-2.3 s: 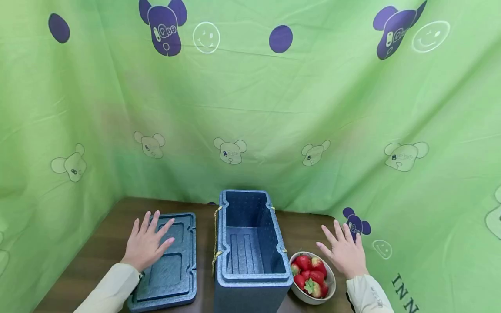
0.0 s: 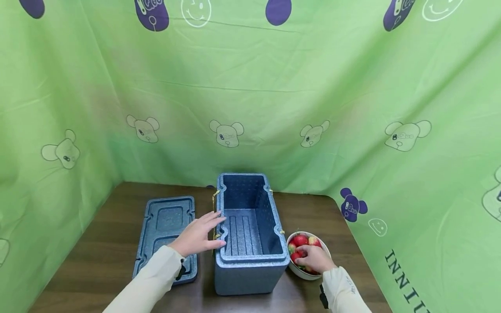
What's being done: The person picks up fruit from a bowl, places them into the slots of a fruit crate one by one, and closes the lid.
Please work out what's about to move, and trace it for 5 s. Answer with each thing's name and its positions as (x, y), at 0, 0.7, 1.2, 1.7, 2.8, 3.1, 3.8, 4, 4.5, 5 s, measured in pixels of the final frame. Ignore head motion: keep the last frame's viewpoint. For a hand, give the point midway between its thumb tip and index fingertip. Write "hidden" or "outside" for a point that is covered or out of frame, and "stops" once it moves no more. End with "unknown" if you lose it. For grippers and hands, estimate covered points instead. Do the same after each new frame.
strawberry with green leafy top: hidden (310, 267) (311, 265) (311, 259) (296, 214) (289, 206) (264, 194) (258, 191) (248, 179) (238, 183)
right hand: (309, 257) (323, 267) (326, 269) (326, 263) (310, 221) (304, 212) (278, 199) (272, 196) (261, 184) (249, 185)

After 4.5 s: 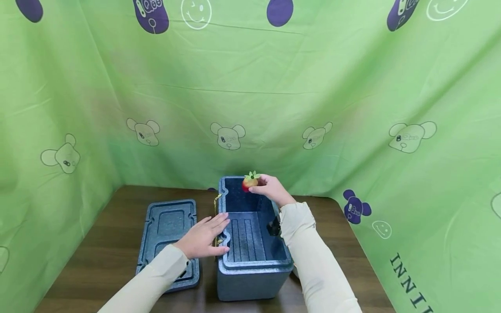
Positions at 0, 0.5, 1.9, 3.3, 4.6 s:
strawberry with green leafy top: (250, 183) (240, 186) (238, 196) (232, 213) (232, 213)
right hand: (263, 187) (251, 188) (251, 200) (287, 192) (337, 255)

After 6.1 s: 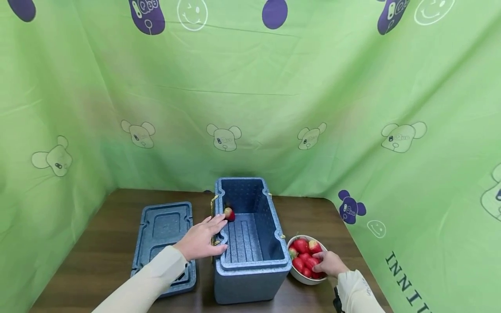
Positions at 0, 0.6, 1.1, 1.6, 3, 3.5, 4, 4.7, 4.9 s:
all-red strawberry: (313, 263) (313, 253) (311, 236) (305, 224) (282, 193) (275, 190) (273, 187) (259, 180) (255, 180)
right hand: (326, 264) (326, 255) (324, 239) (318, 225) (295, 197) (289, 193) (286, 189) (274, 181) (270, 182)

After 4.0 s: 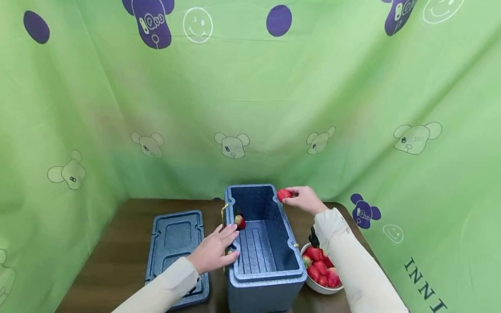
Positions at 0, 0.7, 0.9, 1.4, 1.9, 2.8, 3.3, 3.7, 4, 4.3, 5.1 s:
all-red strawberry: (284, 196) (268, 189) (265, 189) (252, 186) (243, 196) (245, 205) (245, 207) (252, 244) stops
left hand: (250, 242) (251, 241) (251, 241) (251, 241) (253, 246) (252, 246) (252, 245) (252, 246) (252, 246) (251, 247) (254, 253)
right hand: (296, 195) (284, 187) (280, 188) (266, 184) (256, 194) (258, 206) (256, 207) (262, 202) (280, 195) (317, 206) (338, 248)

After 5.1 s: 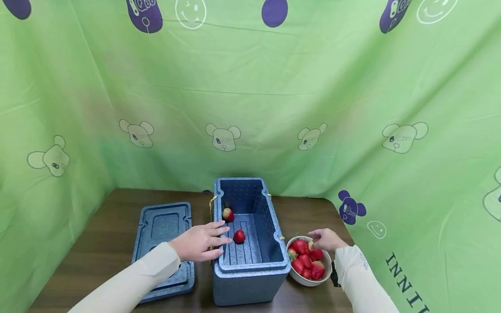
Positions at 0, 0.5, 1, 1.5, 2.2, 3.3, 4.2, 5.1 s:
red strawberry with pale yellow top: (315, 251) (315, 249) (314, 247) (312, 245) (310, 239) (303, 203) (275, 187) (261, 184)
right hand: (325, 242) (329, 248) (328, 250) (325, 247) (323, 241) (316, 205) (289, 188) (274, 185)

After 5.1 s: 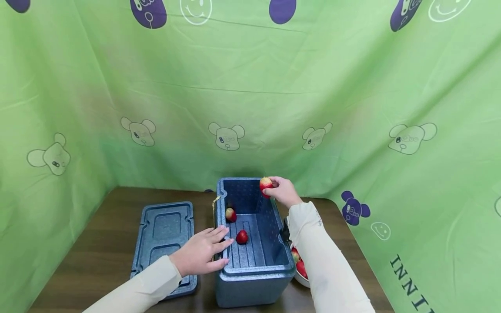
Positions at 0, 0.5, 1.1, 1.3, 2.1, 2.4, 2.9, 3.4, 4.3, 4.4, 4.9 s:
red strawberry with pale yellow top: (266, 186) (251, 189) (238, 191) (237, 190) (237, 195) (236, 199) (235, 206) (237, 204) (231, 233) stops
right hand: (278, 186) (263, 191) (251, 192) (249, 191) (250, 197) (248, 200) (247, 207) (250, 207) (265, 197) (275, 195) (320, 207)

